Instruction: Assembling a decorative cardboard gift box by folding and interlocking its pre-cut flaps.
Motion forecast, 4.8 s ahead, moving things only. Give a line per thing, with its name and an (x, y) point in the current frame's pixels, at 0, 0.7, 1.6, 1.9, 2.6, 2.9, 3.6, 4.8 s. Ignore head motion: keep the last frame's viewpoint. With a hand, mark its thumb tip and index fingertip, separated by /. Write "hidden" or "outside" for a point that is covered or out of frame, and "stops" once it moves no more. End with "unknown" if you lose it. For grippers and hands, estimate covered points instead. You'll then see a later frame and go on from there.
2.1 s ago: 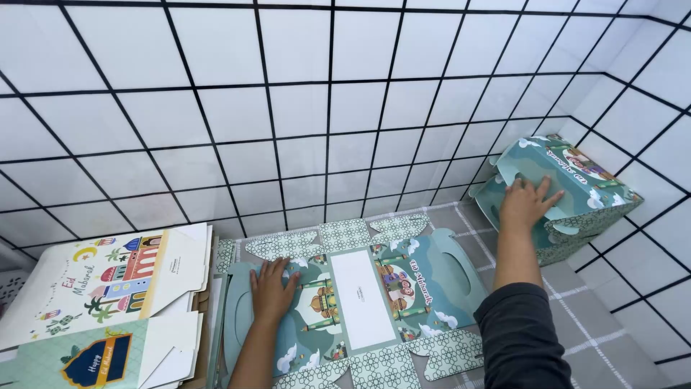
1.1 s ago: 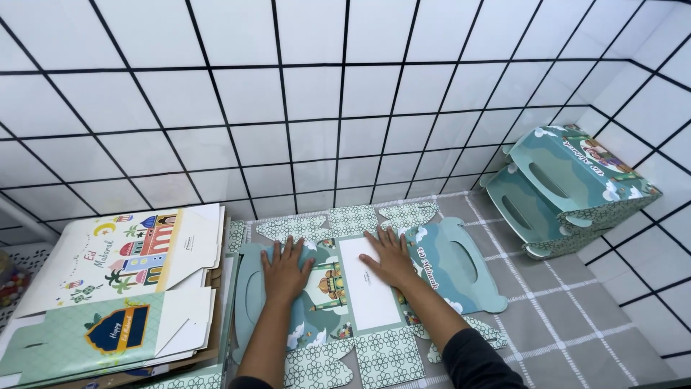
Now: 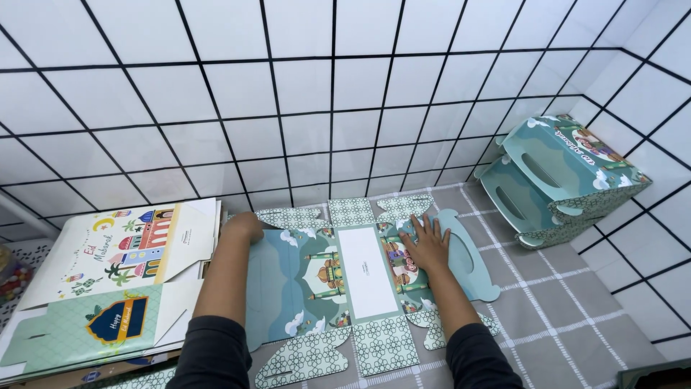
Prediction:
teal Eid gift box blank with white reverse: (365, 270) (344, 278) (345, 282) stops
left hand: (256, 233)/(254, 230) (222, 234)/(224, 222) (326, 249)/(303, 228) (345, 256)/(319, 238) (336, 258)/(320, 238) (340, 257)/(320, 239) (345, 255)/(321, 240) (346, 254)/(321, 239)
right hand: (401, 232)/(411, 216) (380, 240)/(392, 224) (388, 244)/(398, 228) (388, 246)/(399, 230) (424, 230)/(433, 231) (425, 227)/(430, 230) (423, 239)/(430, 224) (433, 224)/(434, 232)

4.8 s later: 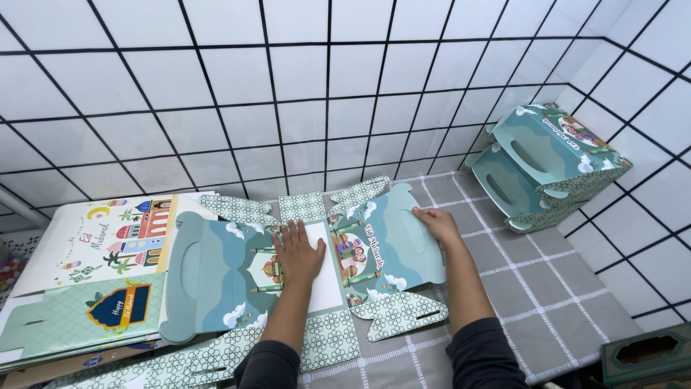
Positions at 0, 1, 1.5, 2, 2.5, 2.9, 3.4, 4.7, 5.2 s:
left hand: (321, 239)/(300, 224) (321, 239)/(300, 225) (322, 239)/(301, 224) (323, 238)/(302, 223) (264, 229)/(239, 210) (209, 222)/(180, 214) (208, 222)/(185, 221) (200, 226)/(194, 218) (199, 228)/(192, 220)
right hand: (411, 209)/(414, 215) (403, 228)/(410, 222) (408, 232)/(417, 211) (373, 224)/(386, 210) (377, 219)/(393, 206) (376, 218)/(393, 206) (377, 218)/(393, 205) (391, 210)/(409, 199) (408, 206)/(413, 202)

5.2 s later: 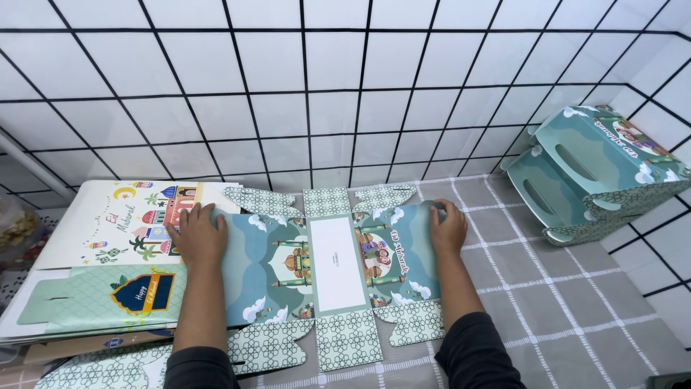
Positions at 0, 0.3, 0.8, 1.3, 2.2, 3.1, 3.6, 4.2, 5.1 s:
teal Eid gift box blank with white reverse: (336, 264) (334, 263) (335, 262) (335, 261) (337, 260) (338, 255) (340, 260) (350, 217) (389, 249)
left hand: (219, 215)/(213, 206) (218, 214)/(210, 206) (219, 214)/(211, 205) (219, 214)/(211, 205) (219, 213)/(210, 202) (204, 218)/(179, 200) (198, 240)/(194, 232) (164, 214)/(152, 210) (235, 250)/(215, 225)
right hand: (433, 207)/(438, 202) (435, 206)/(438, 205) (436, 204)/(440, 204) (438, 205)/(440, 203) (432, 205)/(440, 207) (446, 201)/(447, 203) (452, 212)/(456, 206) (501, 186)/(509, 183) (520, 183)/(520, 181)

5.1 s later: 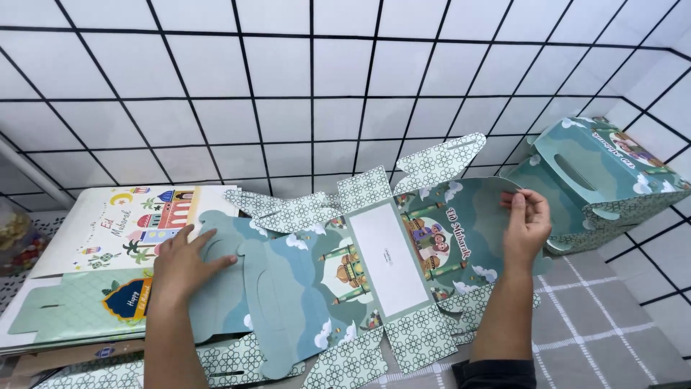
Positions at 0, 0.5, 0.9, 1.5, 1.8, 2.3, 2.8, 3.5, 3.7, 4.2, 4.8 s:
teal Eid gift box blank with white reverse: (389, 257) (389, 257) (369, 230) (339, 222) (338, 275) stops
left hand: (233, 258)/(213, 232) (242, 257)/(240, 251) (182, 223)/(183, 221) (76, 274)/(152, 241) (158, 241)/(168, 208) (245, 268)/(214, 232) (232, 267)/(206, 230) (226, 271)/(210, 235) stops
right hand: (519, 194)/(519, 191) (528, 194)/(528, 192) (541, 199)/(539, 194) (552, 203)/(498, 204) (471, 226)/(475, 217) (407, 240)/(415, 225) (344, 253)/(352, 234) (337, 246)/(355, 220) (338, 240)/(355, 214) (348, 231)/(359, 214) (355, 195)/(355, 188)

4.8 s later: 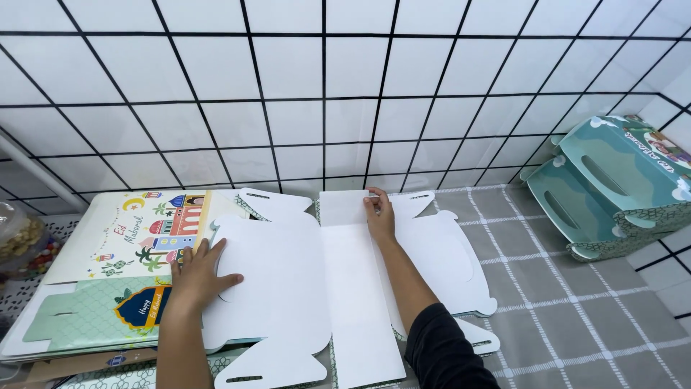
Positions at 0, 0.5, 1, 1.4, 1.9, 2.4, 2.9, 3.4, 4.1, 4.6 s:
teal Eid gift box blank with white reverse: (353, 277) (351, 277) (352, 277) (351, 278) (352, 277) (350, 277) (348, 276) (353, 271) (349, 261) (352, 259)
left hand: (238, 280)/(222, 242) (239, 279)/(223, 242) (239, 278)/(223, 242) (239, 278)/(223, 242) (239, 279)/(224, 241) (238, 279)/(223, 241) (239, 278)/(221, 238) (242, 276)/(219, 232) (360, 332)/(348, 278) (381, 321)/(361, 273)
right hand: (368, 198)/(368, 190) (362, 206)/(365, 194) (332, 225)/(343, 224) (329, 232)/(336, 219) (322, 236)/(320, 226) (313, 229)/(317, 218) (318, 223)/(320, 214) (322, 211)/(325, 210) (322, 207)/(323, 209) (358, 206)/(354, 197)

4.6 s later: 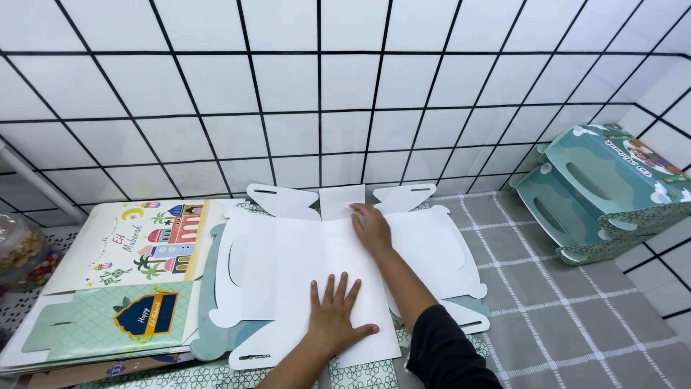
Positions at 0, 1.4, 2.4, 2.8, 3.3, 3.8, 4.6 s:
teal Eid gift box blank with white reverse: (350, 267) (352, 264) (347, 253) stops
left hand: (379, 327)/(358, 281) (376, 321)/(357, 278) (348, 352)/(340, 278) (347, 357)/(340, 288) (345, 292)/(354, 287) (337, 278)/(339, 273) (294, 309)/(301, 279)
right hand: (355, 215)/(351, 206) (369, 219)/(382, 212) (346, 258)/(354, 231) (347, 258)/(354, 232) (370, 236)/(360, 231) (374, 289)/(361, 266) (359, 270)/(382, 273)

